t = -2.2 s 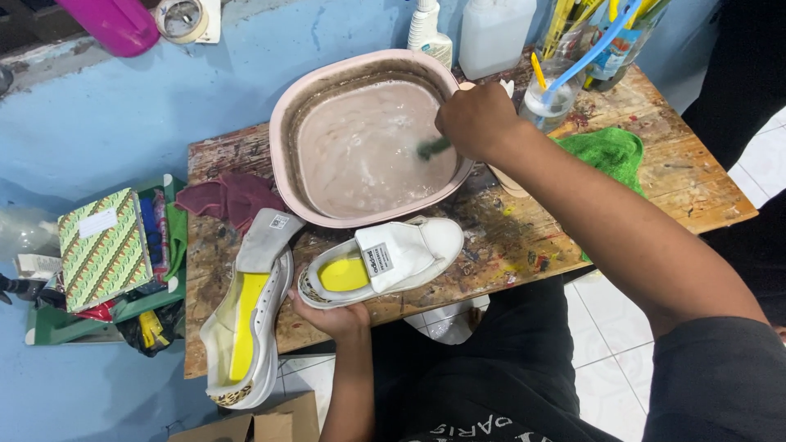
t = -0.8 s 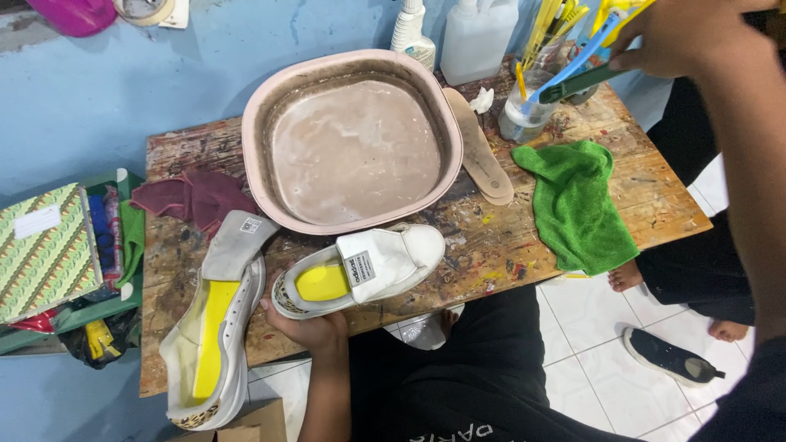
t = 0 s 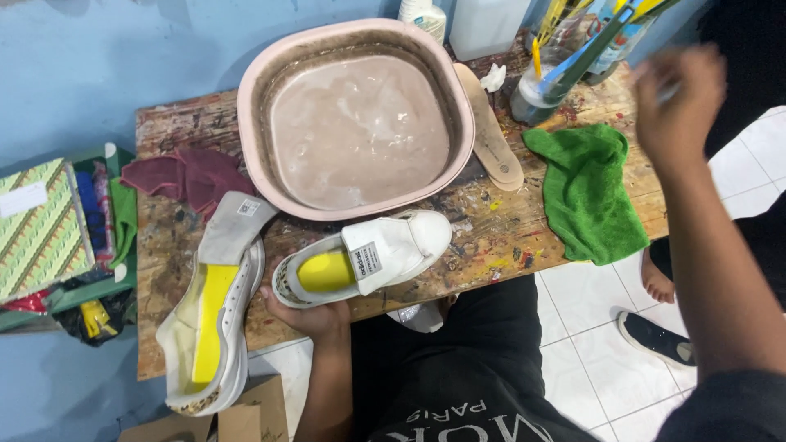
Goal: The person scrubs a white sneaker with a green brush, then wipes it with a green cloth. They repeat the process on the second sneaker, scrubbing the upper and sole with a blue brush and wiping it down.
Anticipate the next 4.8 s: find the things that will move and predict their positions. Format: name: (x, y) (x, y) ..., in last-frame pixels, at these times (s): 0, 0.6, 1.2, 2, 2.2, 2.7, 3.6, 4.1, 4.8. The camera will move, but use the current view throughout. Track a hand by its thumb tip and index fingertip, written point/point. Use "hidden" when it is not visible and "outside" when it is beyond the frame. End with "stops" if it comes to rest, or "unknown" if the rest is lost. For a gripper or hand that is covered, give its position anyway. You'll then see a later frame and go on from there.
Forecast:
white sneaker with leopard heel: (362, 259) (366, 262) (386, 266) (391, 247) (392, 255) (387, 260) (463, 227) (461, 253) (450, 261)
green cloth: (587, 190) (525, 235) (488, 267) (397, 334) (482, 310) (475, 274) (397, 294) (434, 325) (412, 295)
left hand: (264, 292)/(286, 260) (259, 298)/(284, 268) (294, 322)/(295, 270) (316, 314)/(311, 268) (311, 312)/(311, 271) (318, 323)/(316, 264) (401, 311)/(368, 240) (460, 309)/(408, 236) (466, 298)/(410, 254)
right hand: (648, 68)/(650, 72) (559, 217)/(556, 219) (481, 259)/(478, 257) (419, 345)/(419, 334) (492, 334)/(492, 323) (415, 282)/(447, 233) (380, 259)/(387, 249) (447, 347)/(417, 277) (412, 250)/(405, 207)

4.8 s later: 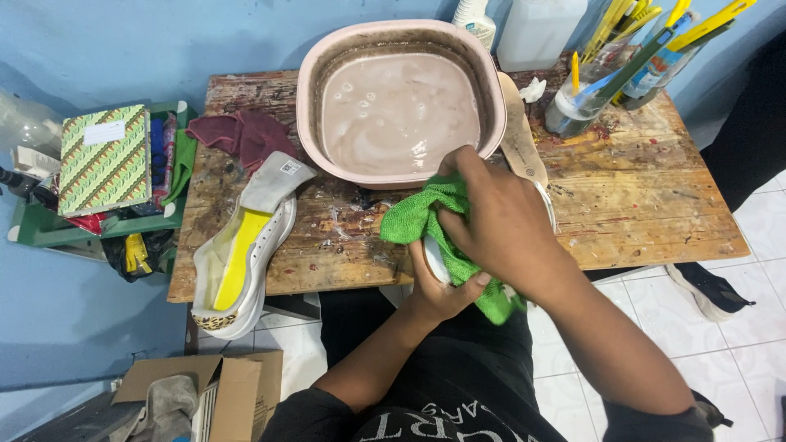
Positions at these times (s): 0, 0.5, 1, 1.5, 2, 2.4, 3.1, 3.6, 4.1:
white sneaker with leopard heel: (479, 239) (500, 225) (543, 212) (548, 218) (544, 229) (549, 230) (513, 228) (512, 238) (504, 232)
green cloth: (448, 233) (463, 241) (471, 231) (465, 224) (486, 217) (470, 226) (482, 228) (601, 248) (501, 298)
left hand: (488, 275)/(442, 229) (469, 285)/(476, 248) (473, 251)/(466, 204) (425, 238)/(390, 219) (442, 198)/(353, 182) (473, 346)/(402, 249) (392, 217)/(421, 201) (494, 316)/(466, 189) (488, 344)/(507, 233)
right hand: (448, 215)/(448, 173) (443, 282)/(447, 228) (463, 239)/(472, 217) (465, 220)/(474, 210) (474, 222)/(478, 224) (480, 220)/(483, 223) (492, 226)/(503, 228) (539, 257)/(564, 234) (520, 261)/(519, 234)

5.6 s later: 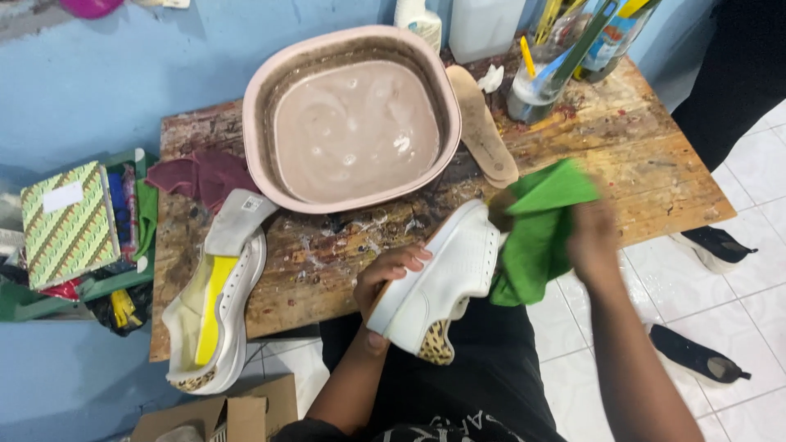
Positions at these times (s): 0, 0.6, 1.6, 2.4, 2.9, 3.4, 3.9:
white sneaker with leopard heel: (440, 280) (434, 304) (434, 314) (428, 310) (444, 282) (438, 299) (423, 277)
green cloth: (538, 228) (498, 257) (479, 260) (485, 251) (598, 229) (481, 242) (649, 292)
left hand: (373, 350)/(404, 279) (387, 348)/(422, 290) (386, 357)/(421, 298) (377, 353)/(411, 293) (401, 319)/(427, 313) (385, 341)/(412, 317) (382, 293)/(381, 289)
right hand: (566, 203)/(557, 188) (473, 299)/(453, 278) (475, 300)/(458, 279) (460, 291)/(440, 254) (662, 224)/(640, 196) (473, 274)/(466, 265) (668, 282)/(647, 269)

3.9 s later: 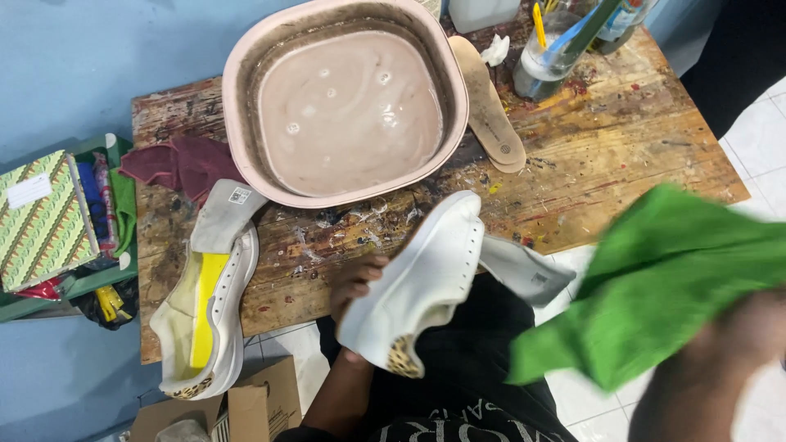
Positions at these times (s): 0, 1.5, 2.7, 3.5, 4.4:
white sneaker with leopard heel: (420, 282) (370, 247) (418, 243) (410, 264) (422, 253)
green cloth: (657, 282) (501, 237) (582, 227) (498, 235) (443, 273)
left hand: (376, 302)/(374, 298) (292, 286)/(288, 257) (387, 266)/(371, 260) (408, 216)/(428, 222) (342, 228)/(441, 252)
right hand: (678, 272)/(655, 257) (478, 222)/(457, 228) (637, 207)/(611, 192) (458, 229)/(455, 225) (441, 317)/(432, 301)

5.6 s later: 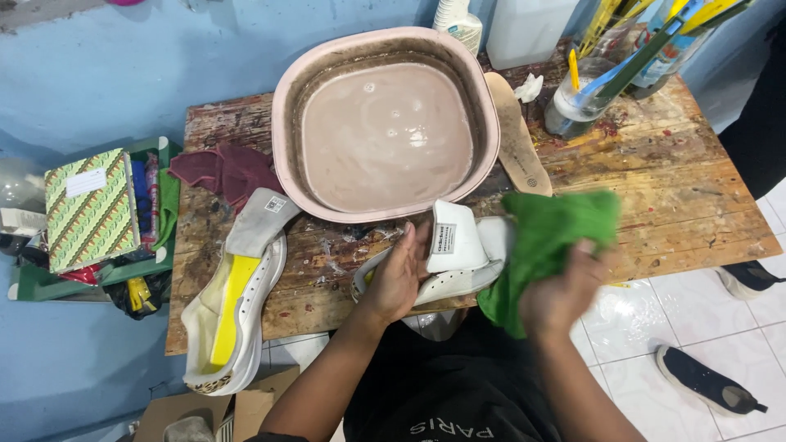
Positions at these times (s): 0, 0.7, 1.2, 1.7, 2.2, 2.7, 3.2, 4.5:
white sneaker with leopard heel: (442, 260) (437, 271) (438, 264) (435, 264) (439, 268) (445, 271) (443, 277) (438, 272)
green cloth: (547, 249) (461, 253) (559, 279) (526, 246) (525, 274) (558, 267) (544, 271) (535, 273)
left hand: (409, 228)/(439, 220) (418, 249)/(439, 224) (415, 245)/(426, 221) (431, 238)/(448, 242) (429, 239)/(445, 258) (424, 248)/(438, 256) (432, 268)/(431, 272) (421, 251)/(431, 259)
right hand: (588, 236)/(605, 230) (505, 261)/(494, 247) (673, 259)/(623, 230) (528, 251)/(530, 225) (553, 314)/(546, 287) (549, 280)/(552, 261) (500, 273)/(489, 258) (547, 264)/(536, 263)

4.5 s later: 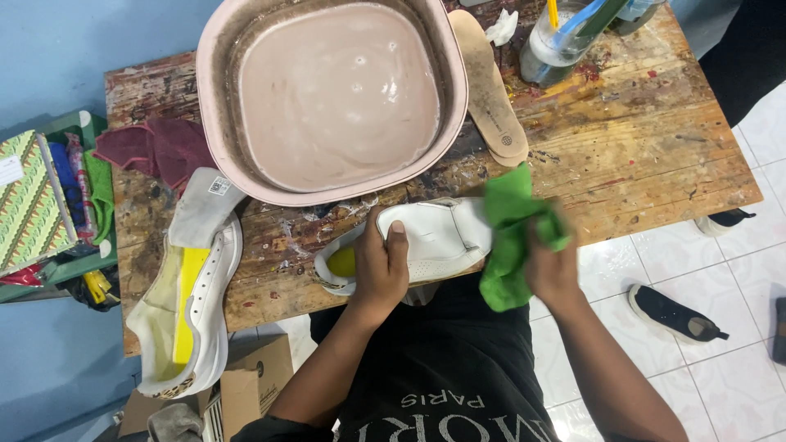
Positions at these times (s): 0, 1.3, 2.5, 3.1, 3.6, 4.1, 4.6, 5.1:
white sneaker with leopard heel: (411, 246) (404, 250) (411, 240) (409, 240) (409, 237) (392, 241) (380, 248) (415, 248)
green cloth: (516, 236) (492, 254) (514, 263) (518, 279) (504, 243) (491, 244) (469, 232) (588, 250)
left hand: (390, 225)/(403, 231) (393, 221)/(401, 219) (394, 209)/(398, 203) (391, 206)/(397, 198) (390, 198)/(412, 179) (378, 197)/(415, 204) (393, 217)/(422, 209) (377, 281)/(361, 255)
right hand: (529, 226)/(516, 224) (469, 281)/(470, 264) (521, 264)/(521, 250) (547, 254)/(536, 259) (472, 270)/(466, 246) (434, 277)/(421, 248) (421, 259)/(402, 223) (672, 285)/(676, 237)

